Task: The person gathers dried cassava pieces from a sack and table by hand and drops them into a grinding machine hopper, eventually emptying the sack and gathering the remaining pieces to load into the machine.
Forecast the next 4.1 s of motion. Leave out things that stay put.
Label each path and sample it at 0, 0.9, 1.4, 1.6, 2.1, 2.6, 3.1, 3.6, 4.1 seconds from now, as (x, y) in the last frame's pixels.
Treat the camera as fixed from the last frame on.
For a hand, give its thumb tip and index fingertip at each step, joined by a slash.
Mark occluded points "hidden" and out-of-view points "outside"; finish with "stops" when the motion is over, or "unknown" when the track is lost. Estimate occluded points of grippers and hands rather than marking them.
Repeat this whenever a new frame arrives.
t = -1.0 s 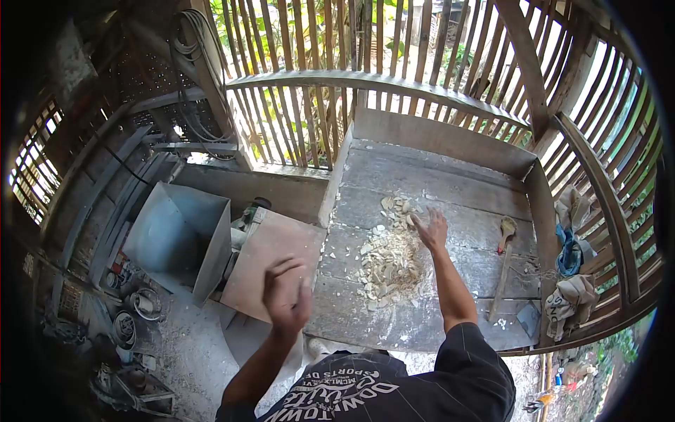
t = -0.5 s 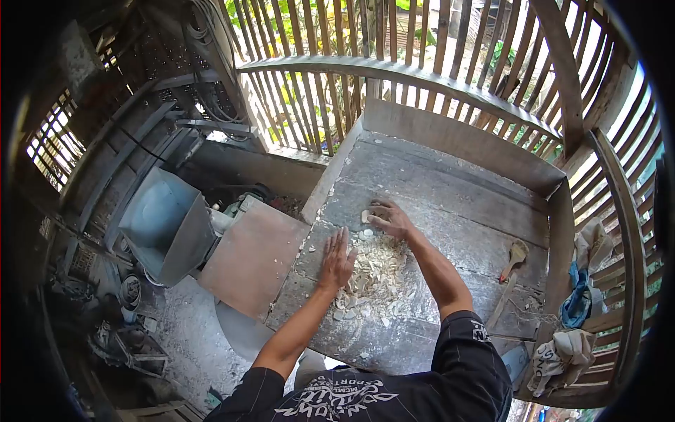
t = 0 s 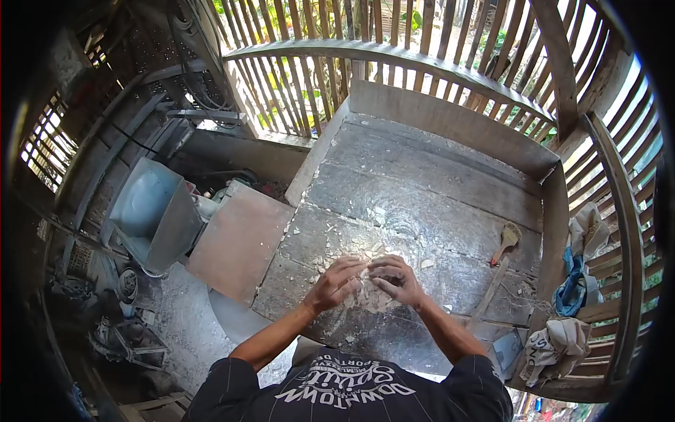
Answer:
handful of dried cassava pieces: (366, 281) (372, 285) (349, 276) (333, 271) (123, 231) (112, 213) (120, 227) hidden hidden
handful of small cassava pieces: hidden hidden hidden hidden hidden hidden hidden (269, 296) (345, 277)
left hand: (356, 282)/(362, 263) (362, 311)/(350, 267) (352, 269)/(360, 259) (347, 258)/(355, 249) (192, 188)/(196, 174) (119, 181)/(128, 179) (137, 196)/(139, 192) (138, 196)/(138, 189) (318, 285)/(311, 252)
right hand: (375, 279)/(374, 272) (394, 312)/(409, 263) (358, 276)/(364, 263) (357, 260)/(360, 250) (202, 184)/(208, 171) (123, 180)/(139, 168) (138, 205)/(136, 193) (167, 245)/(176, 209) (347, 307)/(380, 296)

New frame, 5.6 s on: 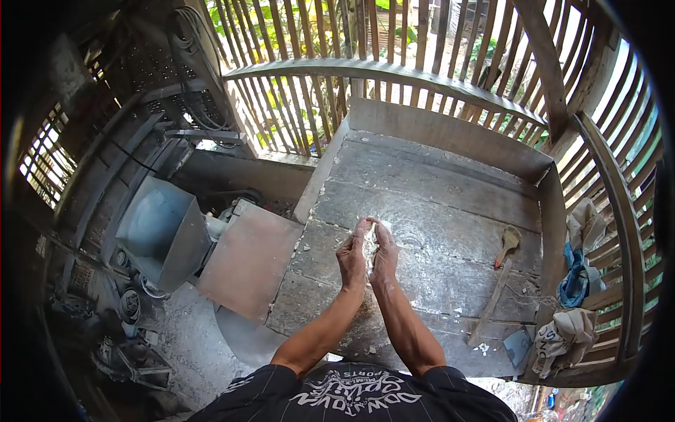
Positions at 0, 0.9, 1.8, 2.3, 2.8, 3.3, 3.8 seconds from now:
handful of cassava crumbs: hidden (323, 304) (366, 273) (377, 225) (353, 239) (144, 225) hidden
left hand: (359, 229)/(363, 221) (148, 201)/(158, 200) (353, 299)/(346, 261) (377, 220)/(370, 206) (336, 222)/(349, 215) (127, 195)/(154, 191) (103, 219)/(134, 201)
right hand: (379, 225)/(370, 219) (152, 213)/(164, 193) (361, 298)/(379, 275) (370, 228)/(384, 207) (374, 219)/(363, 211) (156, 176)/(154, 177) (137, 214)/(145, 195)

